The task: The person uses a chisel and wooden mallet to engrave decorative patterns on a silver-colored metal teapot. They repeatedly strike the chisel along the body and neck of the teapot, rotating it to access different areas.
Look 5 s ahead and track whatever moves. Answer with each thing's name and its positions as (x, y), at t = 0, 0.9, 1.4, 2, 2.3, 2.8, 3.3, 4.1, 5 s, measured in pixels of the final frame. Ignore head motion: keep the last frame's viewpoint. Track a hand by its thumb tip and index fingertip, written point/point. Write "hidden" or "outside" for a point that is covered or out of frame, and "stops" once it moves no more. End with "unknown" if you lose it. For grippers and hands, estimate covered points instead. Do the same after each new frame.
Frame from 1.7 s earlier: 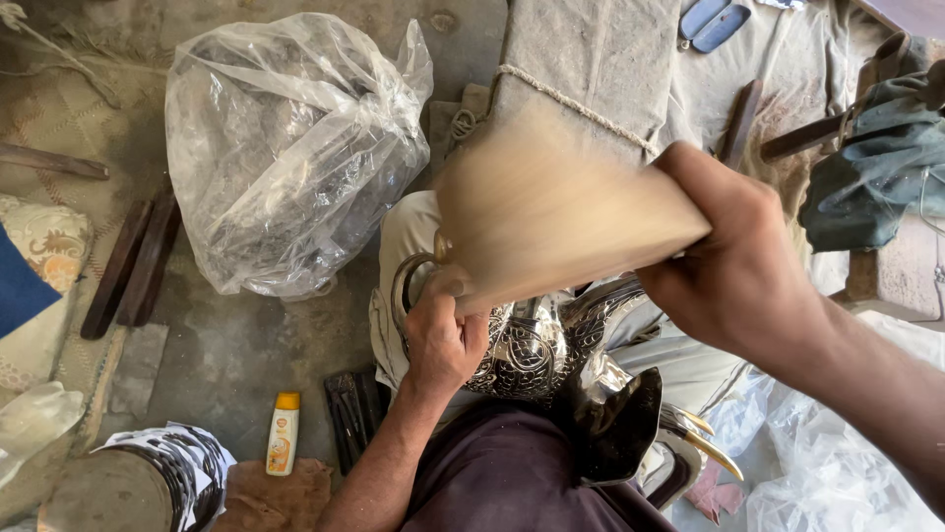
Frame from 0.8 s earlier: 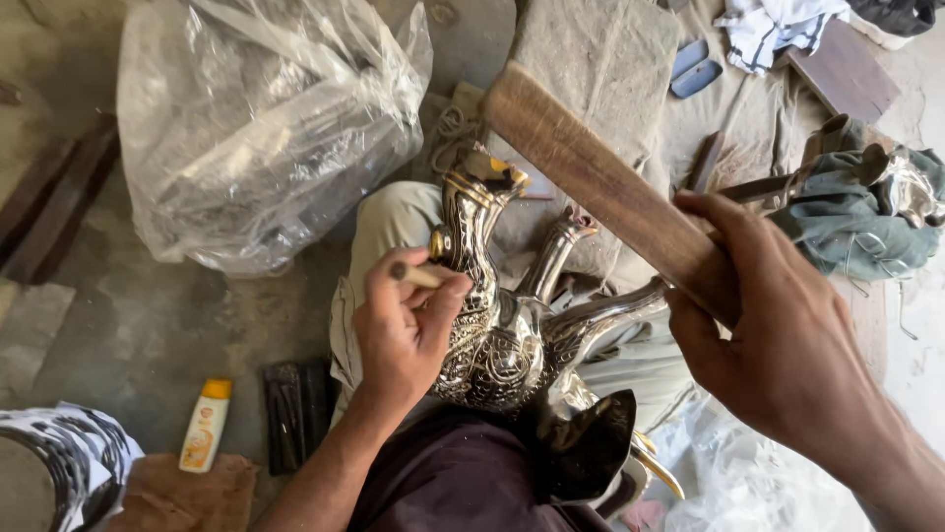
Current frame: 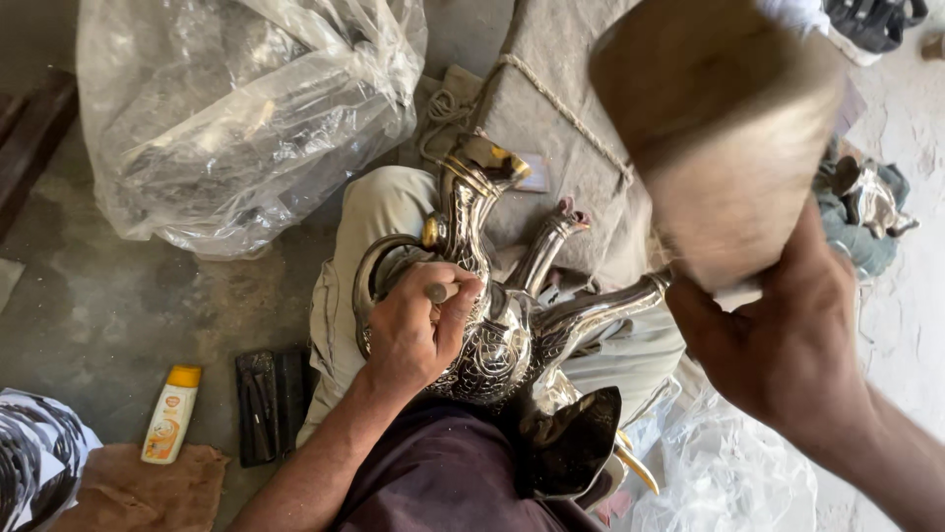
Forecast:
wooden mallet stick: (716, 148) (635, 205) (638, 243) (630, 225) (616, 192) (644, 222) (715, 77) (628, 206) (584, 142)
small metal chisel: (447, 291) (446, 277) (446, 277) (446, 276) (444, 275) (443, 274) (442, 273) (447, 285) (449, 276)
left hand: (474, 294)/(457, 276) (472, 281)/(460, 266) (466, 287)/(460, 267) (470, 279)/(458, 264) (472, 281)/(462, 257) (468, 278)/(455, 247) (468, 284)/(461, 261) stops
right hand: (670, 264)/(702, 199) (678, 244)/(698, 189) (676, 236)/(662, 203) (694, 240)/(662, 208) (665, 229)/(676, 177) (690, 194)/(670, 180) (626, 235)/(637, 203) (672, 178)/(657, 176) (674, 194)/(679, 160)

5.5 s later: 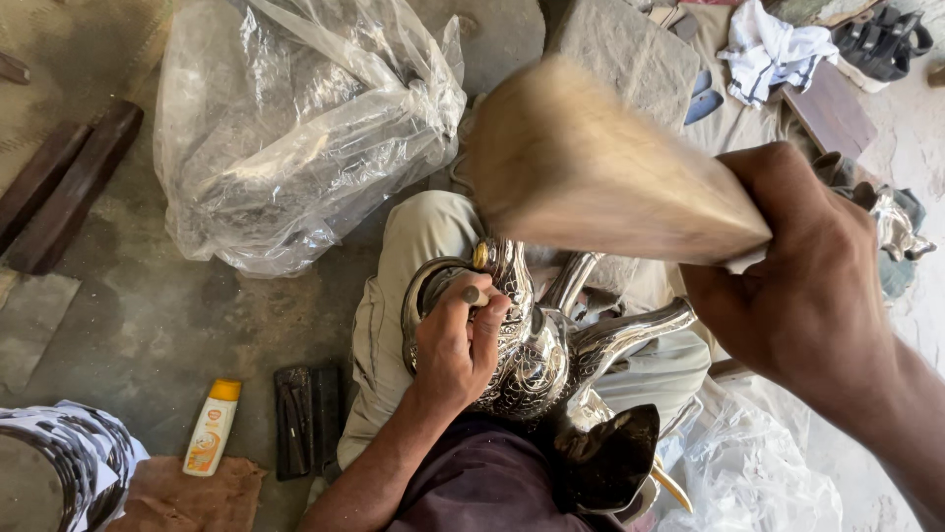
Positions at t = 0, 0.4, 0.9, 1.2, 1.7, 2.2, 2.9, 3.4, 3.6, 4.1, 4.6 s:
wooden mallet stick: (628, 177) (658, 237) (657, 249) (668, 273) (581, 218) (609, 275) (583, 265) (592, 251) (579, 241) (631, 219) (751, 247)
small metal chisel: (477, 297) (469, 293) (476, 300) (434, 289) (472, 298) hidden hidden hidden (458, 299) (376, 254) (502, 279)
left hand: (499, 305)/(490, 287) (497, 299)/(491, 288) (501, 304)/(494, 295) (462, 290)/(454, 277) (498, 298)/(483, 284) (490, 302)/(480, 281) (485, 298)/(475, 271) (483, 297)/(482, 280) (481, 295)/(471, 283) (394, 258)/(381, 242) (506, 310)/(515, 269)
right hand: (679, 231)/(700, 208) (708, 209)/(710, 205) (688, 219)/(707, 225) (718, 281)/(703, 243) (701, 318)/(691, 197) (655, 260)/(631, 234) (648, 244)/(631, 234) (626, 210)/(603, 208) (638, 210)/(622, 209) (682, 297)/(706, 243) (721, 320)/(759, 277)

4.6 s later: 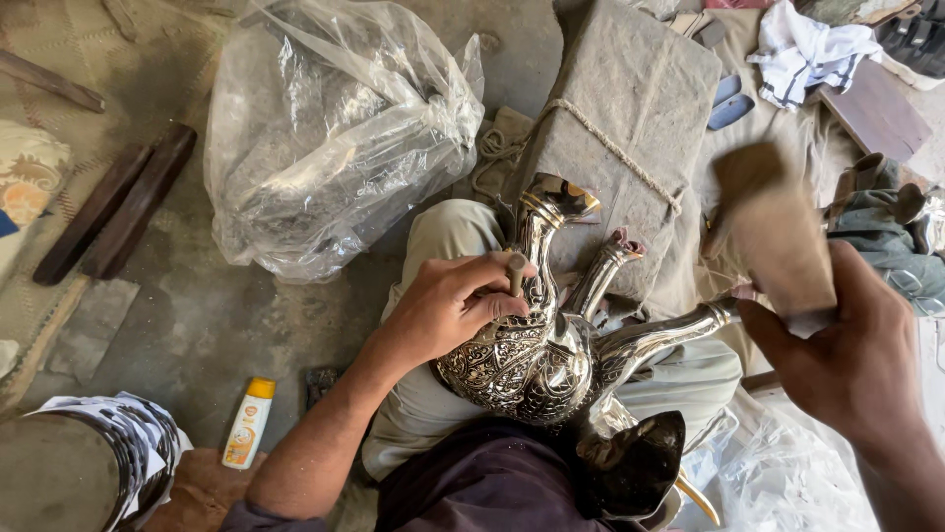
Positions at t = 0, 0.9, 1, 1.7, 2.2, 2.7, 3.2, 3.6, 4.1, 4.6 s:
wooden mallet stick: (778, 236) (702, 299) (715, 290) (725, 248) (817, 213) (796, 226) (719, 244) (691, 284) (778, 240) (730, 208)
small metal chisel: (517, 279) (532, 293) (533, 290) (528, 288) (527, 286) (530, 292) (523, 294) (525, 294) (517, 295) (511, 286)
left hand: (522, 310)/(529, 270) (525, 318)/(551, 292) (527, 321)/(552, 279) (522, 311)/(544, 280) (524, 311)/(537, 287) (524, 315)/(537, 292) (521, 314)/(534, 299) (515, 314)/(536, 294) (521, 318)/(528, 300) (522, 309)/(518, 296)
right hand: (751, 314)/(789, 268) (728, 321)/(719, 280) (717, 311)/(729, 269) (714, 304)/(741, 257) (710, 303)/(725, 274) (705, 314)/(718, 288) (702, 305)/(724, 274) (709, 309)/(710, 272) (710, 292)/(732, 263) (697, 283)/(718, 232)

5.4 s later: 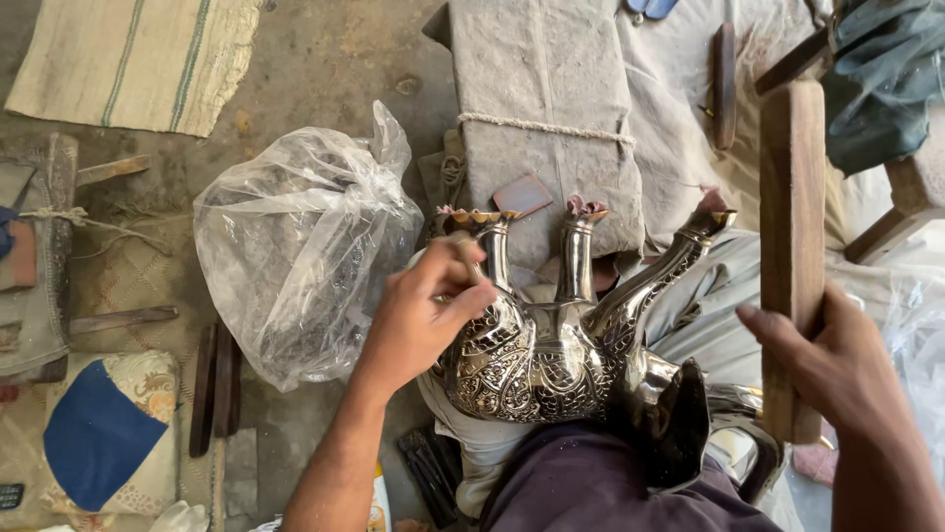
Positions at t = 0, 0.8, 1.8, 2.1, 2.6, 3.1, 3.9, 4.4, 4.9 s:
wooden mallet stick: (793, 259) (673, 216) (798, 234) (775, 234) (771, 245) (655, 276) (674, 278) (673, 289) (662, 265)
small metal chisel: (471, 266) (531, 296) (425, 297) (471, 292) (542, 300) (537, 299) (522, 301) (520, 316) (524, 306)
left hand: (490, 290)/(478, 261) (545, 322)/(537, 282) (453, 306)/(436, 284) (494, 306)/(478, 282) (553, 324)/(544, 284) (549, 324)/(546, 291) (539, 324)/(526, 289) (539, 332)/(532, 304) (537, 328)/(531, 291)
right hand: (744, 314)/(775, 307) (678, 314)/(704, 289) (734, 317)/(758, 295) (719, 317)/(739, 294) (716, 306)/(735, 273) (691, 302)/(687, 278) (696, 303)/(704, 273) (695, 304)/(689, 264) (693, 297)/(692, 263)

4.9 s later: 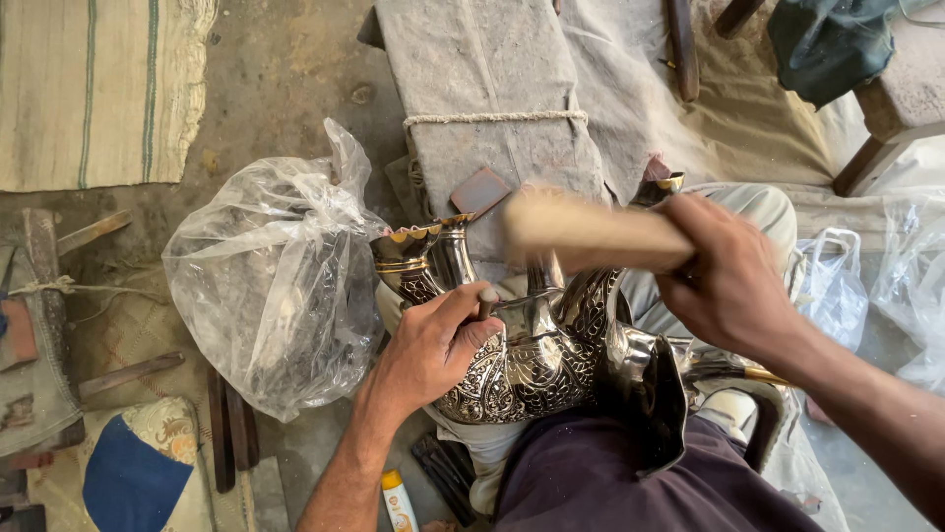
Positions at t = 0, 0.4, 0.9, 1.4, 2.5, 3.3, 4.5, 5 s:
wooden mallet stick: (628, 239) (646, 261) (662, 243) (652, 265) (667, 244) (854, 248) (638, 261) (597, 294)
small metal chisel: (486, 304) (488, 316) (482, 316) (488, 325) (507, 324) (400, 292) (518, 280) (516, 277)
left hand: (501, 326)/(492, 288) (505, 330)/(496, 302) (500, 334)/(491, 300) (504, 341)/(498, 316) (509, 350)/(516, 304) (423, 306)/(417, 283) (507, 312)/(514, 273) (511, 307)/(513, 272)
right hand: (666, 268)/(658, 233) (668, 265)/(660, 237) (692, 259)/(687, 216) (666, 263)/(662, 237) (670, 282)/(668, 256) (792, 323)/(840, 314) (655, 387)/(664, 302) (650, 399)/(658, 314)

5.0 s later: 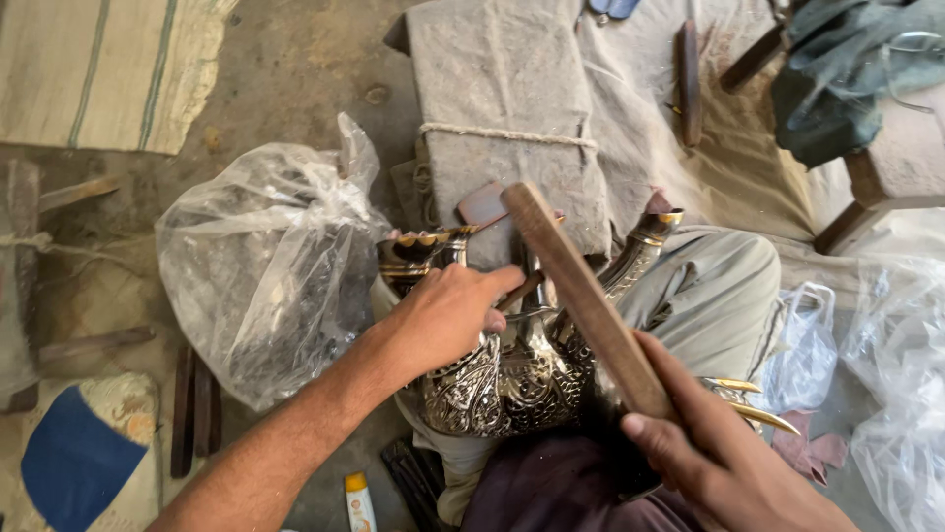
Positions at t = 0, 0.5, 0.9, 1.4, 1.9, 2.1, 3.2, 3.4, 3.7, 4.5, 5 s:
wooden mallet stick: (594, 318) (644, 323) (597, 325) (601, 300) (591, 299) (593, 296) (563, 310) (553, 319) (610, 293) (585, 295) (640, 276)
small metal chisel: (518, 293) (519, 298) (530, 302) (522, 297) (523, 299) (518, 302) (508, 312) (501, 314) (509, 305) (511, 308) (521, 312)
left hand: (510, 321)/(515, 288) (513, 323)/(524, 281) (513, 319)/(530, 287) (508, 323)/(523, 282) (501, 318)/(525, 284) (496, 324)/(519, 289) (471, 334)/(517, 299) (479, 326)/(508, 306) (468, 327)/(508, 292) (475, 326)/(520, 291) (486, 323)/(524, 301)
right hand: (636, 423)/(649, 342) (658, 431)/(657, 346) (638, 433)/(660, 346) (625, 424)/(646, 336) (621, 438)/(655, 339) (618, 434)/(656, 335) (612, 436)/(631, 340) (601, 440)/(620, 352) (618, 433)/(646, 348) (613, 428)/(642, 340) (618, 414)/(645, 326)

